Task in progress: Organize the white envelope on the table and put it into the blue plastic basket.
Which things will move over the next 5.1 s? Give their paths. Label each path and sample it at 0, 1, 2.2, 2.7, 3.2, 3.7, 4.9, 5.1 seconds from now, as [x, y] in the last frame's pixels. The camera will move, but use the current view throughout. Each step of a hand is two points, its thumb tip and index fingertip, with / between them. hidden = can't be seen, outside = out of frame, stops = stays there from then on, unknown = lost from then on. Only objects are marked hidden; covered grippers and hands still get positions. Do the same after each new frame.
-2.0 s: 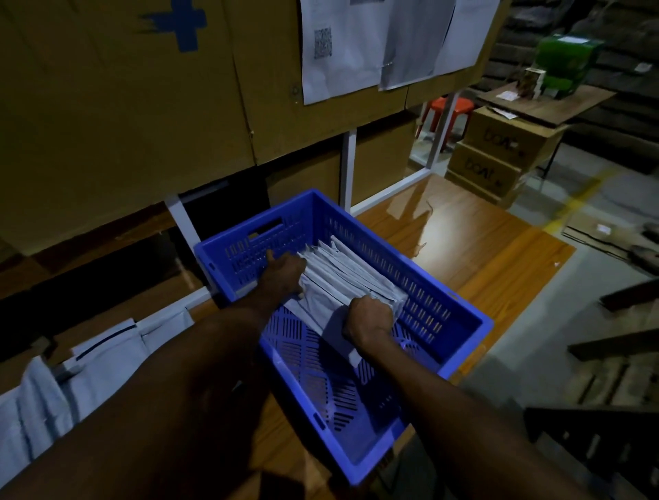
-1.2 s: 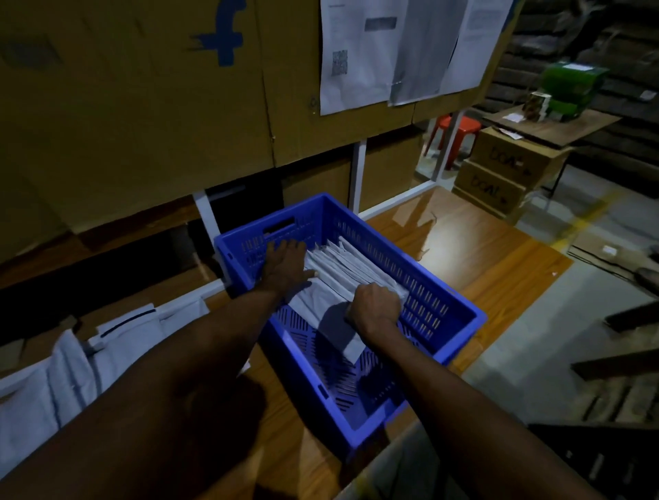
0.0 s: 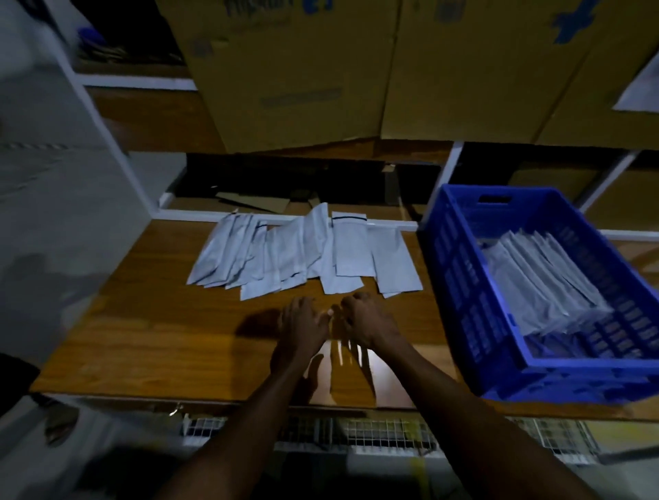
white envelope: [316, 235] [318, 235] [332, 361] [331, 360] [332, 359] [333, 360] [332, 351] [336, 335]
left hand: [328, 310]/[312, 299] [312, 255]/[311, 234] [315, 409]/[322, 363] [327, 375]/[321, 344] [325, 374]/[321, 345] [326, 376]/[322, 345] [316, 344]/[319, 333] [314, 341]/[324, 331]
right hand: [343, 318]/[346, 307] [326, 248]/[312, 215] [343, 390]/[346, 350] [333, 375]/[343, 345] [334, 373]/[342, 345] [336, 375]/[344, 345] [348, 352]/[346, 334] [345, 356]/[350, 338]

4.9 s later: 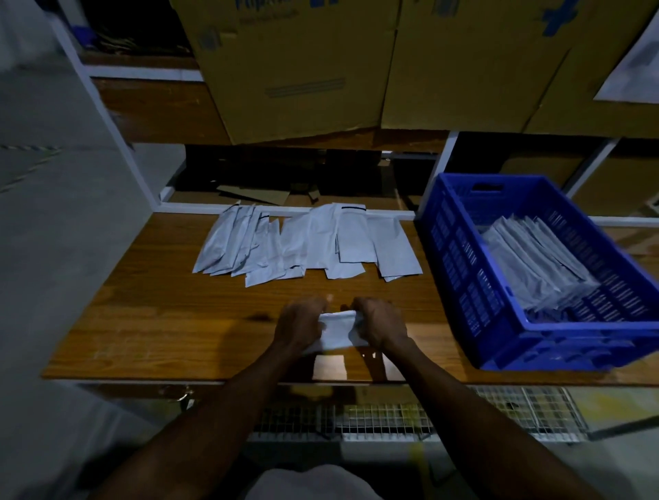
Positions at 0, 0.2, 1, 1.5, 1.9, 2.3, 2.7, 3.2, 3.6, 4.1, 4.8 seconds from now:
white envelope: [338, 330] [341, 314] [341, 341] [340, 343] [341, 343] [340, 345] [346, 333] [360, 297] [423, 257] [523, 259] [499, 270]
left hand: [324, 321]/[327, 310] [321, 318]/[331, 308] [335, 350]/[327, 323] [335, 350]/[327, 323] [331, 349]/[328, 322] [332, 350]/[333, 315] [337, 327]/[340, 306] [335, 304]/[355, 281] [410, 278]/[423, 240] [507, 235]/[528, 234] [490, 243]/[498, 239]
right hand: [354, 327]/[352, 311] [352, 331]/[356, 314] [348, 350]/[357, 325] [348, 351]/[356, 325] [348, 347]/[355, 325] [354, 354]/[357, 316] [362, 332]/[360, 313] [377, 310]/[375, 280] [448, 276]/[454, 244] [565, 272]/[555, 250] [519, 275]/[526, 274]

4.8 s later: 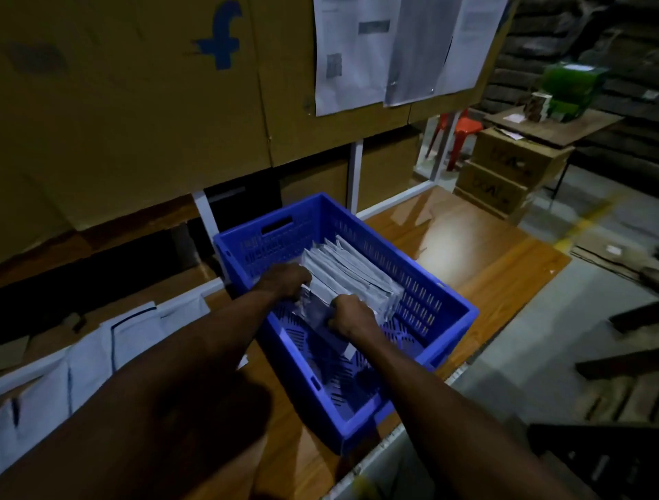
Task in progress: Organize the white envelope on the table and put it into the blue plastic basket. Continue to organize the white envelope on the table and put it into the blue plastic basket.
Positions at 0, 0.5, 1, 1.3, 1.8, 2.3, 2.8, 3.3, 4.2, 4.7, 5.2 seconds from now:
white envelope: [91, 369] [91, 369] [91, 369] [91, 369] [91, 369] [91, 369] [91, 369] [91, 369] [100, 376] [107, 397] [139, 466]
left hand: [297, 296]/[304, 286] [304, 305]/[314, 284] [313, 293]/[314, 276] [311, 296]/[304, 263] [316, 295]/[306, 249] [294, 284]/[288, 254] [212, 447]/[194, 423] [122, 498]/[96, 482] [85, 428]/[64, 411] [57, 453]/[54, 416] outside
right hand: [334, 326]/[338, 322] [328, 323]/[336, 311] [342, 308]/[345, 300] [344, 310]/[351, 302] [354, 305]/[361, 300] [317, 293]/[329, 276] [225, 447]/[216, 414] [139, 492]/[140, 469] [101, 414]/[84, 379] [86, 404]/[89, 390] outside/[118, 472]

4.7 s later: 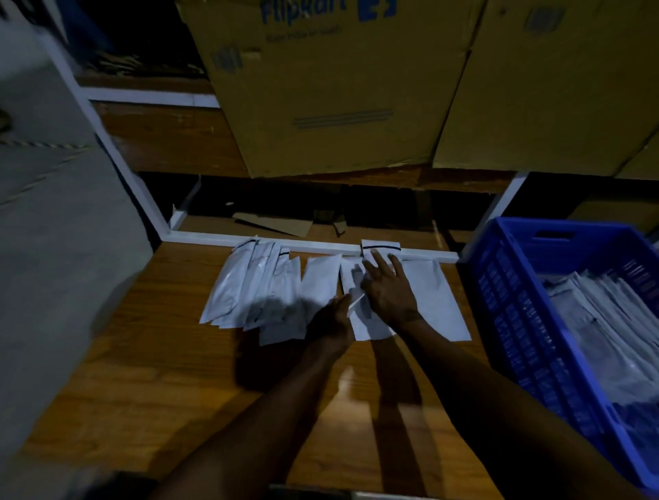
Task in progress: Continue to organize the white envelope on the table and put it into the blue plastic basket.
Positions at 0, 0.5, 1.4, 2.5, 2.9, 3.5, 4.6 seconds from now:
white envelope: [356, 294] [370, 354] [365, 408] [363, 410] [363, 409] [370, 388] [372, 419]
left hand: [347, 312]/[351, 287] [356, 379]/[361, 357] [352, 439]/[348, 402] [352, 439]/[343, 399] [350, 425]/[348, 386] [360, 405]/[361, 393] [360, 453]/[352, 409]
right hand: [368, 291]/[367, 283] [395, 386]/[385, 354] [371, 446]/[372, 400] [376, 437]/[384, 400] [385, 427]/[382, 390] [391, 424]/[396, 401] [385, 457]/[391, 417]

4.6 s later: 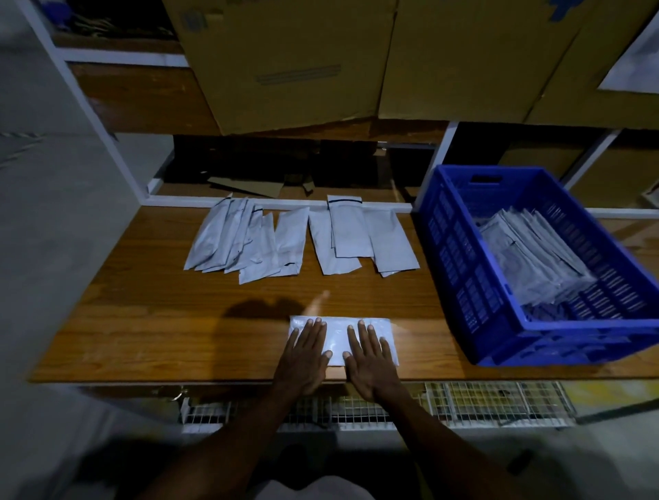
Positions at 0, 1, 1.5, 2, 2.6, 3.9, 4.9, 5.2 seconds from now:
white envelope: [341, 340] [337, 341] [340, 325] [355, 271] [477, 216] [490, 276] [493, 273] [505, 267]
left hand: [328, 351]/[321, 323] [325, 342]/[322, 310] [331, 318]/[331, 308] [328, 288]/[345, 259] [450, 216]/[477, 195] [484, 234]/[495, 236] [498, 242]/[505, 205] [538, 218]/[525, 192]
right hand: [348, 352]/[353, 325] [355, 350]/[353, 314] [355, 330]/[354, 310] [375, 289]/[378, 257] [523, 243]/[522, 211] [524, 275]/[527, 274] [547, 269]/[560, 272] [546, 247]/[562, 247]

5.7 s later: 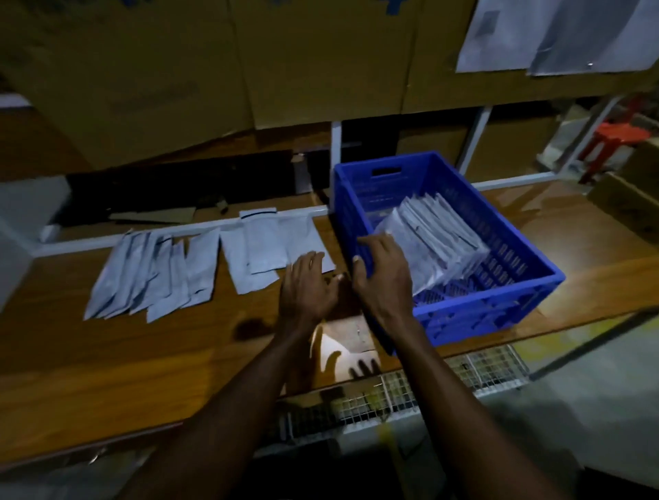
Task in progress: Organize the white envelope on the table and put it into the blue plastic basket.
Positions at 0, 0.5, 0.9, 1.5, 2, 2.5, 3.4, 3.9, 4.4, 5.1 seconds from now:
white envelope with black stripe: [265, 240] [265, 240] [265, 240] [269, 242] [265, 257] [269, 308] [257, 360] stops
left hand: [339, 274]/[322, 254] [273, 287]/[254, 272] [277, 260]/[267, 252] [274, 246]/[258, 245] [260, 274]/[242, 248] [232, 327]/[232, 299] [230, 371]/[219, 345] [229, 372]/[222, 345] [232, 371]/[223, 346] [229, 366]/[225, 338]
right hand: [361, 259]/[362, 243] [274, 281]/[277, 271] [270, 254]/[270, 237] [265, 256]/[263, 226] [267, 259]/[249, 248] [258, 328]/[243, 300] [247, 368]/[253, 340] [245, 367]/[254, 338] [249, 365]/[256, 338] [257, 360]/[254, 332]

